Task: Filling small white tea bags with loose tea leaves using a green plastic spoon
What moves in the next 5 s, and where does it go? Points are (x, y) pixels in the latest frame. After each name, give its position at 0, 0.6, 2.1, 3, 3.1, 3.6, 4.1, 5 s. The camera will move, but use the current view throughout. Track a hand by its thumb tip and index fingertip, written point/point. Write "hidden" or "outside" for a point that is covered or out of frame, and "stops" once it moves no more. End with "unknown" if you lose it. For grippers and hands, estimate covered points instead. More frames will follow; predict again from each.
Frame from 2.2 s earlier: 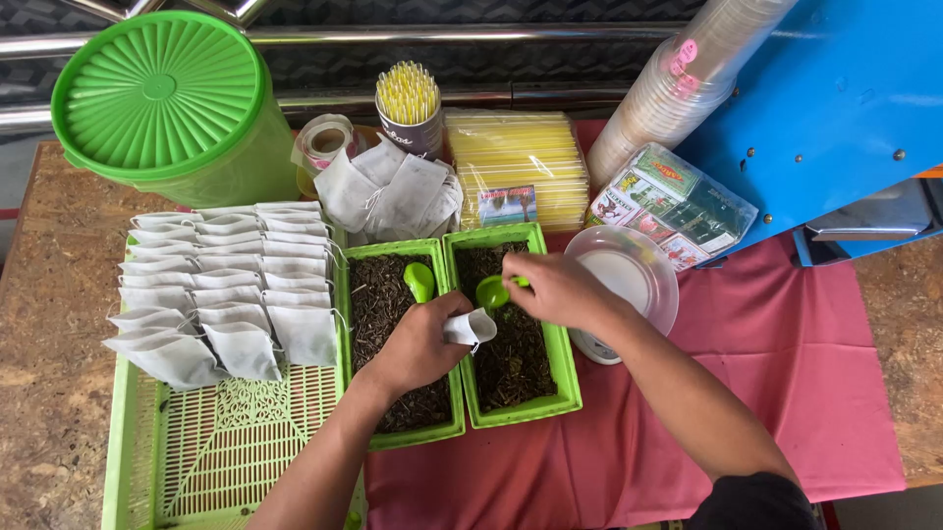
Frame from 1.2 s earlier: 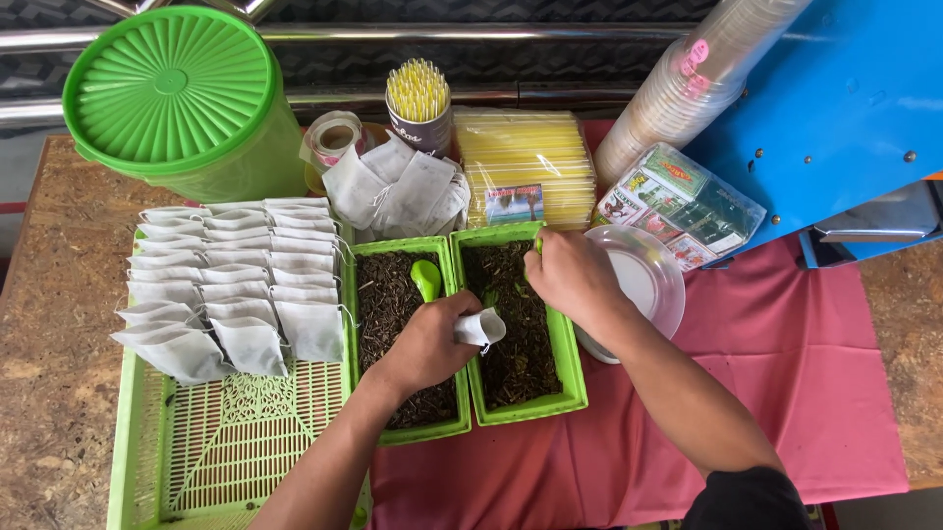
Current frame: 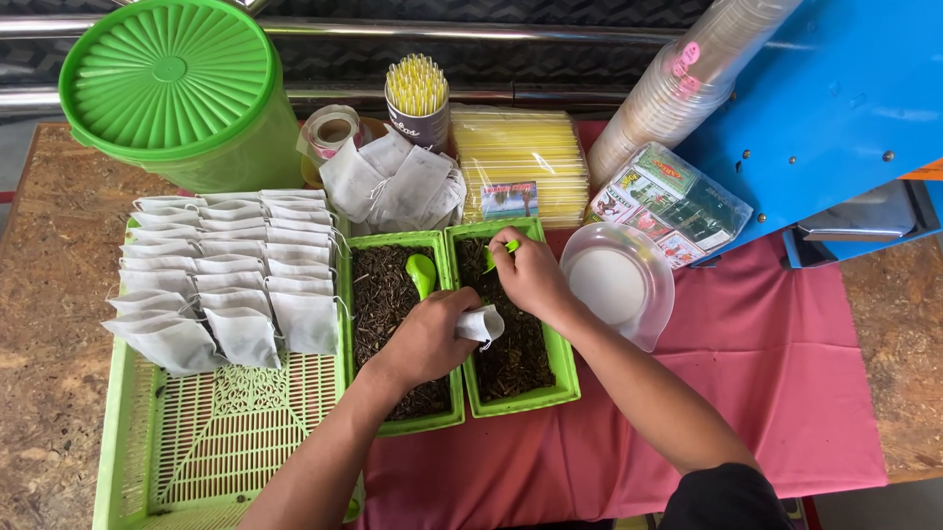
green plastic spoon: (498, 252) (500, 255) (496, 250) (523, 319) (514, 285) (517, 276) (516, 352) (500, 276)
right hand: (495, 245)/(491, 250) (510, 233)/(504, 244) (505, 248)/(495, 239) (506, 295)/(524, 303) (504, 267)/(515, 276) (508, 250)/(520, 255) (494, 329)/(513, 343) (492, 273)/(503, 286)

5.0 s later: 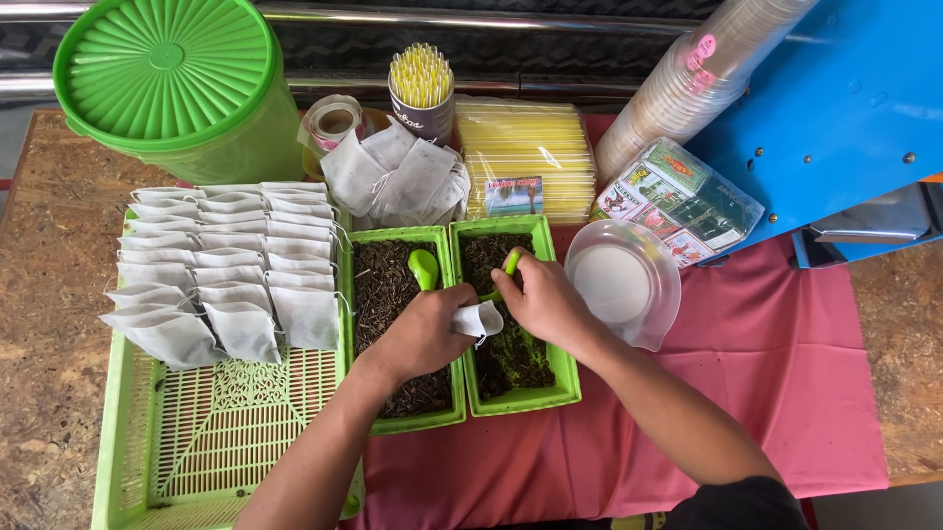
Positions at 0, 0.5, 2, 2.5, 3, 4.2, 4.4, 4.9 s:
green plastic spoon: (504, 274) (500, 293) (504, 297) (518, 286) (533, 277) (514, 260) (511, 254) (501, 240)
right hand: (496, 271)/(507, 284) (506, 285)/(504, 298) (505, 300)/(503, 299) (532, 289)/(525, 279) (550, 281)/(538, 264) (517, 257)/(516, 262) (519, 253)/(517, 251) (518, 221)/(513, 228)

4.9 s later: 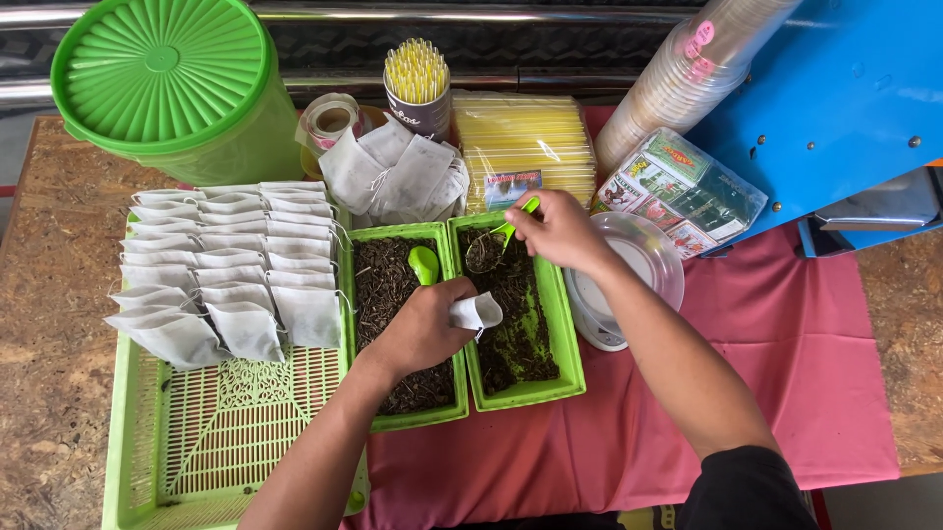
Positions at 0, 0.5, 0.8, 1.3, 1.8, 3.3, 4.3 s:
green plastic spoon: (501, 234) (539, 215) (541, 216) (548, 219) (555, 218) (524, 232) (505, 247)
small white tea bag: (476, 312) (448, 254) (437, 246) (451, 258) (452, 263) (468, 278) (470, 277)
left hand: (469, 330)/(477, 310) (474, 273)/(443, 229) (463, 254)/(445, 236) (485, 274)/(455, 250) (487, 280)/(452, 252) (504, 292)/(467, 261) (500, 294)/(471, 244)
right hand: (517, 214)/(513, 221) (548, 189)/(545, 200) (549, 184)/(549, 194) (563, 183)/(562, 195) (576, 182)/(573, 195) (545, 196)/(542, 208) (513, 221)/(511, 236)

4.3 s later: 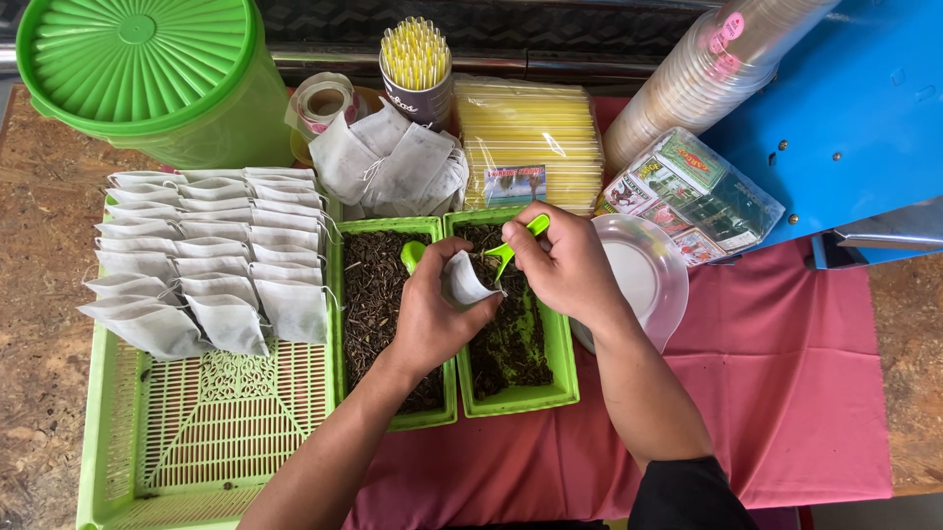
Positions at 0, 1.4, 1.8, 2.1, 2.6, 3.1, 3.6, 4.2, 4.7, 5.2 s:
green plastic spoon: (502, 253) (482, 257) (489, 254) (485, 257) (489, 255) (485, 258) (483, 264) (482, 266) (490, 263) (532, 229)
left hand: (495, 299)/(467, 246) (474, 290)/(448, 237) (492, 297)/(465, 247) (483, 291)/(460, 253) (481, 288)/(458, 252) (482, 285)/(460, 249) (491, 292)/(474, 258) (494, 296)/(485, 277) stops
right hand: (512, 226)/(509, 242) (479, 246)/(475, 255) (483, 238)/(480, 244) (476, 244)/(472, 247) (483, 241)/(475, 248) (483, 246)/(474, 252) (483, 258)/(473, 258) (481, 261)/(473, 257) (496, 257)/(484, 256) (556, 206)/(548, 206)

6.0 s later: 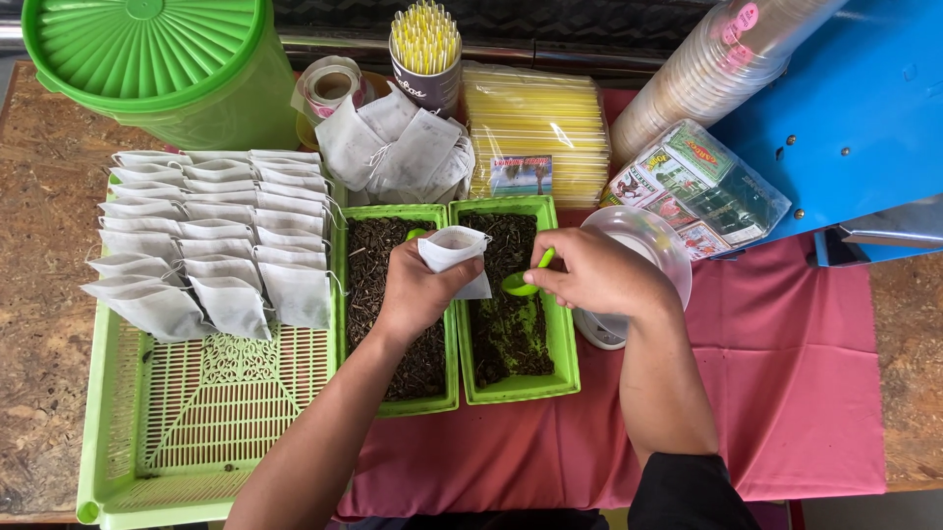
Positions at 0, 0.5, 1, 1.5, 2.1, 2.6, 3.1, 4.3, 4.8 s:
green plastic spoon: (529, 278) (529, 273) (530, 256) (514, 250) (509, 253) (509, 255) (509, 257) (521, 237) (521, 236)
right hand: (536, 275)/(534, 273) (534, 273)/(528, 268) (535, 267)/(527, 260) (524, 264)/(515, 256) (522, 282)/(512, 252) (533, 271)/(524, 254) (520, 271)/(519, 259) (534, 238)/(533, 235) (534, 227)/(532, 226)

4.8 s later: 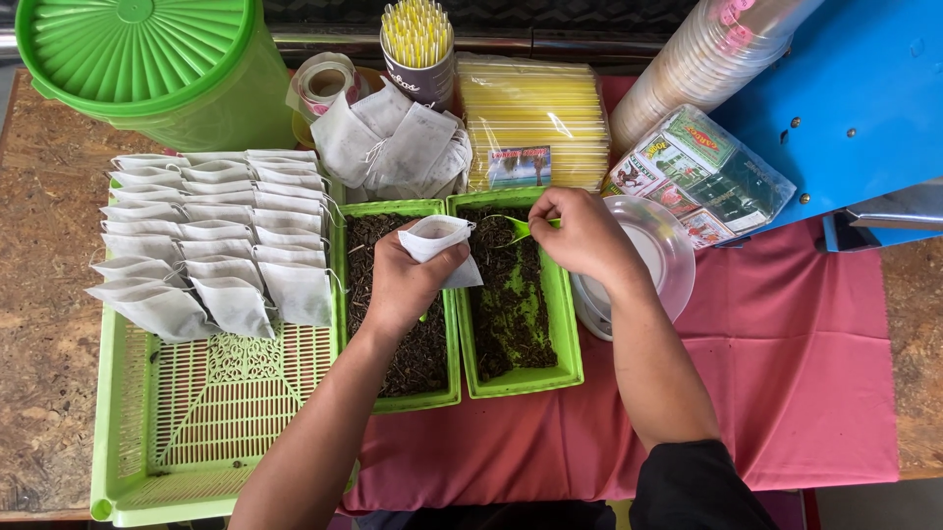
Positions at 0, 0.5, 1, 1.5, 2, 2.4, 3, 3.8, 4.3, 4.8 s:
green plastic spoon: (520, 228) (536, 215) (542, 211) (533, 220) (542, 224) (549, 215) (557, 205) (566, 202) (558, 205) (567, 200)
small white tea bag: (439, 246) (439, 244) (440, 247) (439, 246) (439, 245) (439, 243) (438, 244) (464, 266) stops
left hand: (471, 246)/(458, 241) (470, 246)/(456, 240) (471, 248)/(457, 243) (471, 247)/(459, 243) (468, 247)/(458, 240) (469, 251)/(457, 243) (471, 256)/(461, 247) (489, 278)/(478, 259) stops
right hand: (533, 219)/(531, 218) (560, 207)/(553, 205) (571, 196)/(563, 194) (558, 203)/(545, 206) (558, 191)/(557, 210) (565, 179)/(560, 200) (584, 164)/(574, 182) (598, 156)/(590, 169) (586, 156)/(576, 173) (600, 155)/(586, 177)

